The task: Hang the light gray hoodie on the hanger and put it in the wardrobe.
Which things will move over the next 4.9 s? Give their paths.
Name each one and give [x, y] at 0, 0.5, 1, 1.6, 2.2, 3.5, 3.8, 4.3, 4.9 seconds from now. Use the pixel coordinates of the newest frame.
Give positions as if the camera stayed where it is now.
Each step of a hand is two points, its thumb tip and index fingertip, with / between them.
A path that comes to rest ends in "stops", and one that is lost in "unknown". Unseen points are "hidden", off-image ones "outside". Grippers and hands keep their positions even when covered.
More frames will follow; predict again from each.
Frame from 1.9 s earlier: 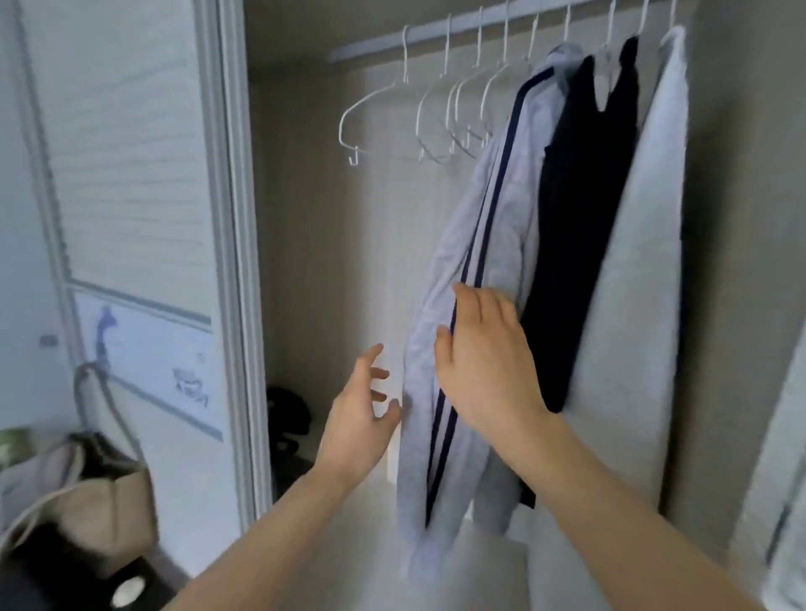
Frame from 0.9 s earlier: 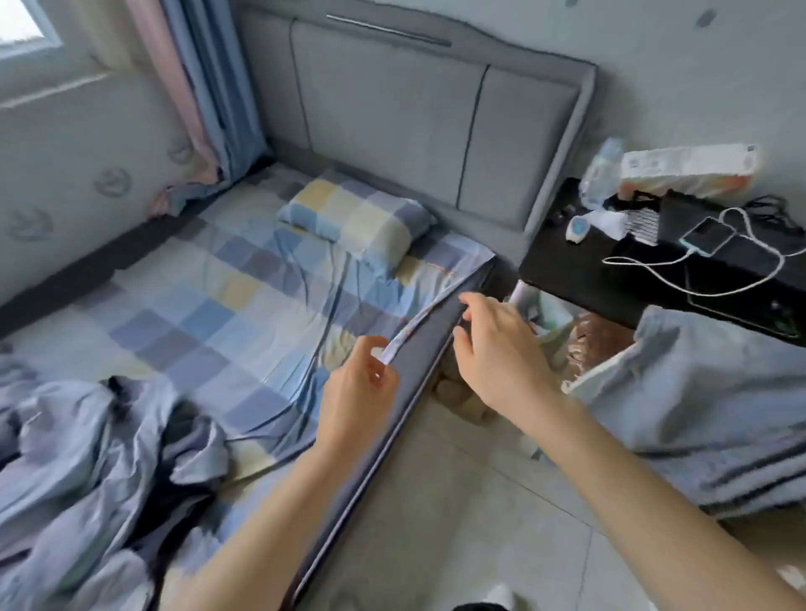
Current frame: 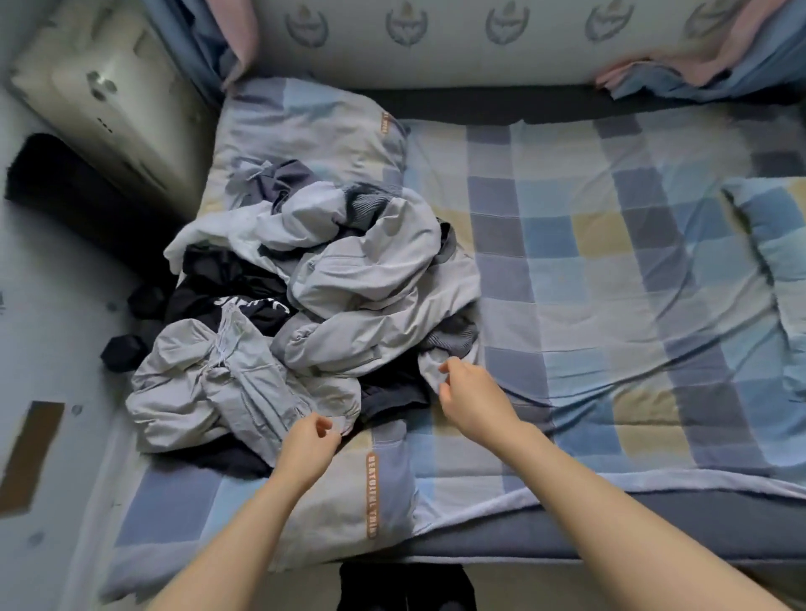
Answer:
light gray hoodie: [233, 384] [225, 378] [212, 361] [215, 353] outside hidden hidden hidden hidden
left hand: [334, 432]/[330, 428] [261, 382]/[230, 372] [256, 363]/[261, 355] [223, 401]/[187, 367] [325, 452]/[328, 397] unknown
right hand: [445, 379]/[446, 373] [328, 359]/[338, 361] [318, 397]/[304, 391] [392, 333]/[393, 317] outside unknown

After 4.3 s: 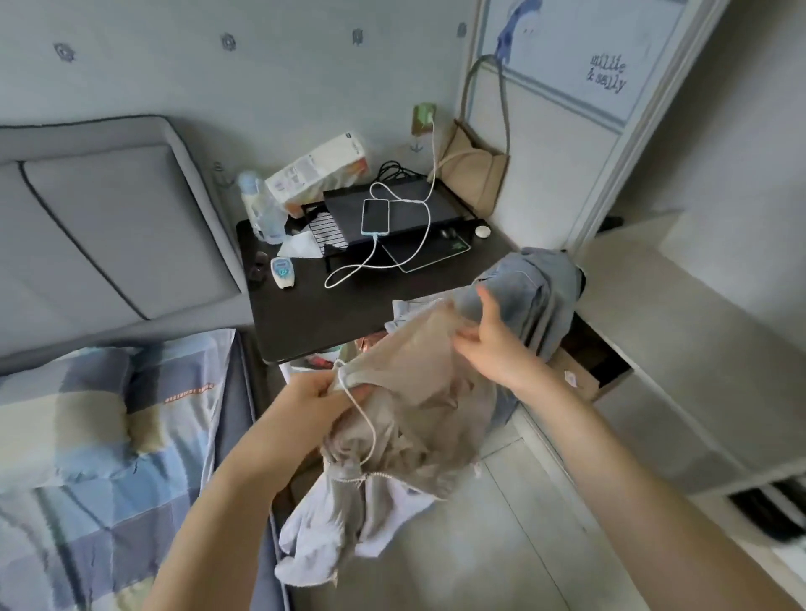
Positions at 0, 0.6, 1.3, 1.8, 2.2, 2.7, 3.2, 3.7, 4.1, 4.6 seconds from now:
light gray hoodie: [397, 435] [484, 430] outside outside outside outside outside outside outside [793, 133]
left hand: [370, 386]/[371, 403] [501, 338]/[478, 368] [739, 359]/[729, 326] [770, 209]/[744, 227] outside outside outside outside outside outside
right hand: [447, 337]/[472, 286] [581, 391]/[567, 392] outside outside outside outside outside outside outside outside

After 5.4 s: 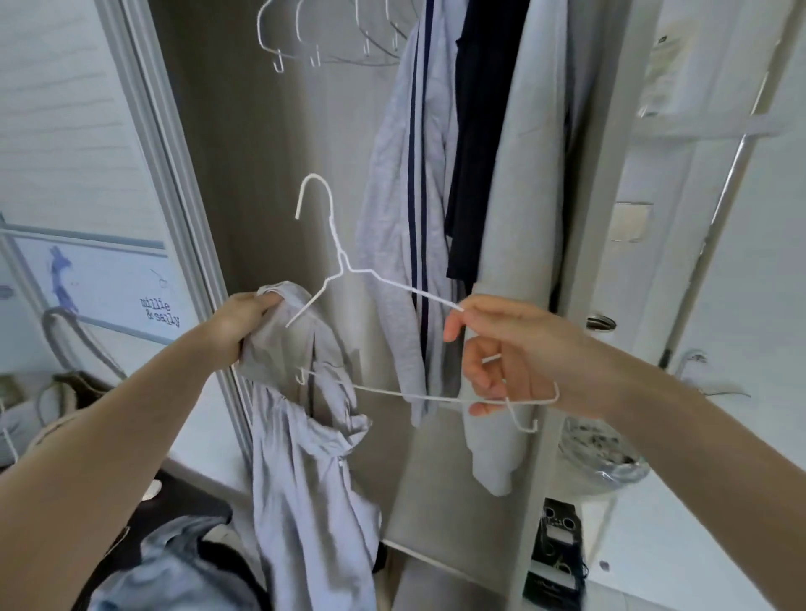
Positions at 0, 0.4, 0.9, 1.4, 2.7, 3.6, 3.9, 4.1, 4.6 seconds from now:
light gray hoodie: [309, 460] [312, 441] [223, 436] [208, 416] [173, 396] [250, 367] [262, 310] [283, 264] [300, 220]
white wire hanger: [397, 334] [351, 330] [278, 324] [227, 313] [200, 267] [245, 218] [241, 147] [251, 76] outside
left hand: [277, 296]/[286, 309] [298, 243]/[309, 267] [265, 224]/[250, 250] [209, 232]/[202, 259] [212, 211]/[187, 244] [178, 225]/[155, 254] [202, 166]/[202, 200] [239, 125]/[253, 128] [273, 96]/[296, 66]
right hand: [457, 317]/[445, 342] [415, 354]/[406, 380] [350, 346]/[296, 377] [340, 458]/[357, 434] [340, 289]/[340, 314] [370, 253]/[363, 247] [374, 154]/[356, 187] [352, 49]/[340, 112] outside/[321, 10]

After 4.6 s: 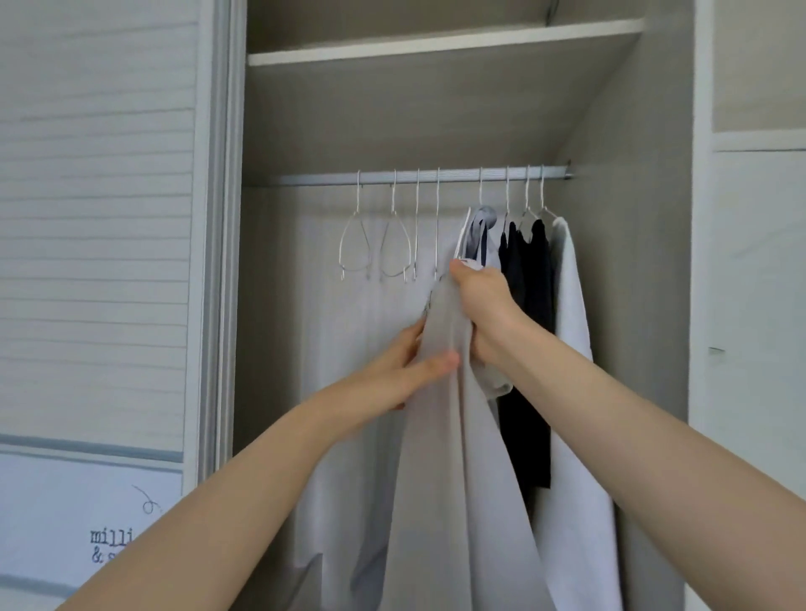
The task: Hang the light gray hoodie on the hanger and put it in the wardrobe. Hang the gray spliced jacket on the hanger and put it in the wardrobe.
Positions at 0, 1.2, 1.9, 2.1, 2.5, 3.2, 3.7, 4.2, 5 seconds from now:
light gray hoodie: [456, 454] [426, 350] [426, 389] [425, 398] outside stops
white wire hanger: [461, 252] [458, 218] [452, 235] [452, 232] [452, 232] hidden hidden hidden hidden
left hand: [463, 351]/[446, 316] [411, 341]/[418, 344] [407, 393]/[415, 385] [401, 429]/[410, 410] [344, 503]/[351, 482] unknown
right hand: [450, 263]/[443, 270] [454, 219]/[450, 221] [454, 279]/[448, 250] [436, 314]/[439, 296] [405, 451]/[394, 412] unknown

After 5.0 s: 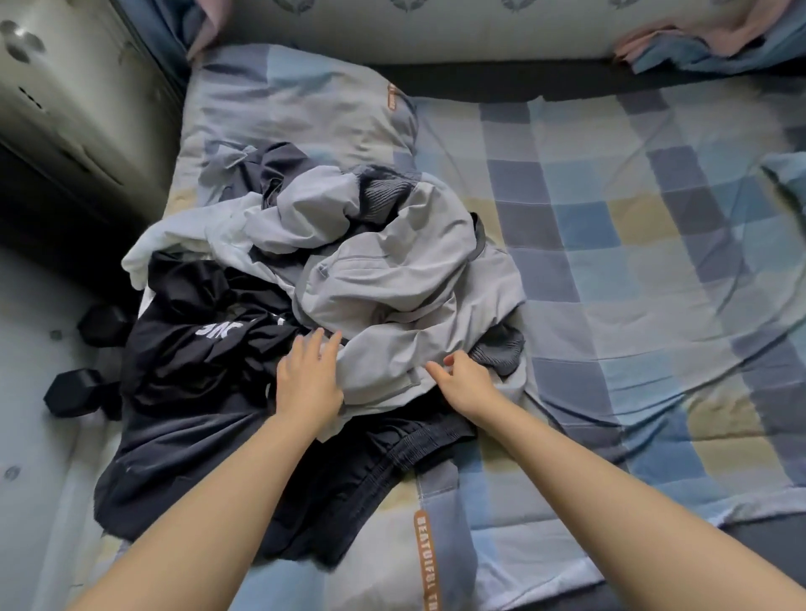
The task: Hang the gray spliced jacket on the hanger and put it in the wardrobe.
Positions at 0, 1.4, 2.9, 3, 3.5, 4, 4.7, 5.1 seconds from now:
gray spliced jacket: [403, 283] [372, 388] hidden hidden hidden hidden hidden hidden
left hand: [335, 389]/[332, 334] [314, 495]/[324, 437] unknown
right hand: [427, 362]/[447, 363] outside unknown

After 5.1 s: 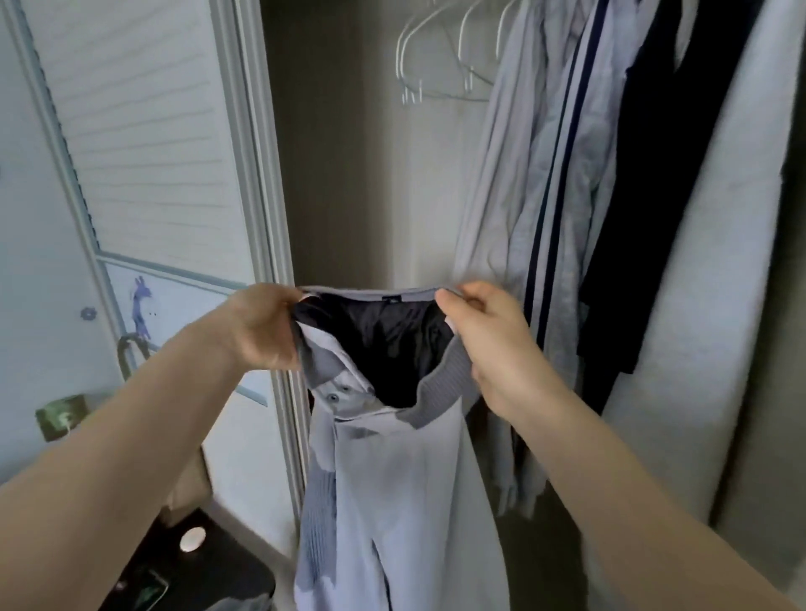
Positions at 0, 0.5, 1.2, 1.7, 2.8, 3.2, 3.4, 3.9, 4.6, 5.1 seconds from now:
gray spliced jacket: [397, 460] [358, 340] [360, 279] [353, 279] [352, 383] [354, 393] [365, 373] [371, 342] [394, 353] [462, 377]
white wire hanger: [510, 31] [510, 31] [520, 17] [538, 21] [460, 242] [432, 287] [406, 301] [427, 250] [397, 220] [483, 231]
left hand: [314, 309]/[331, 314] [310, 192]/[323, 194] [361, 133]/[365, 144] [358, 143]/[361, 151] [365, 247]/[355, 255] [380, 245]/[381, 259] [391, 208]/[399, 221] [387, 120]/[379, 155] [372, 174]/[327, 201] [463, 218]/[423, 238]
right hand: [438, 289]/[440, 296] [423, 226]/[422, 224] outside outside/[534, 3] [502, 207]/[494, 228] [482, 262]/[481, 279] [442, 306]/[447, 328] [464, 239]/[437, 277] [550, 300]/[557, 300] [553, 204]/[538, 201]

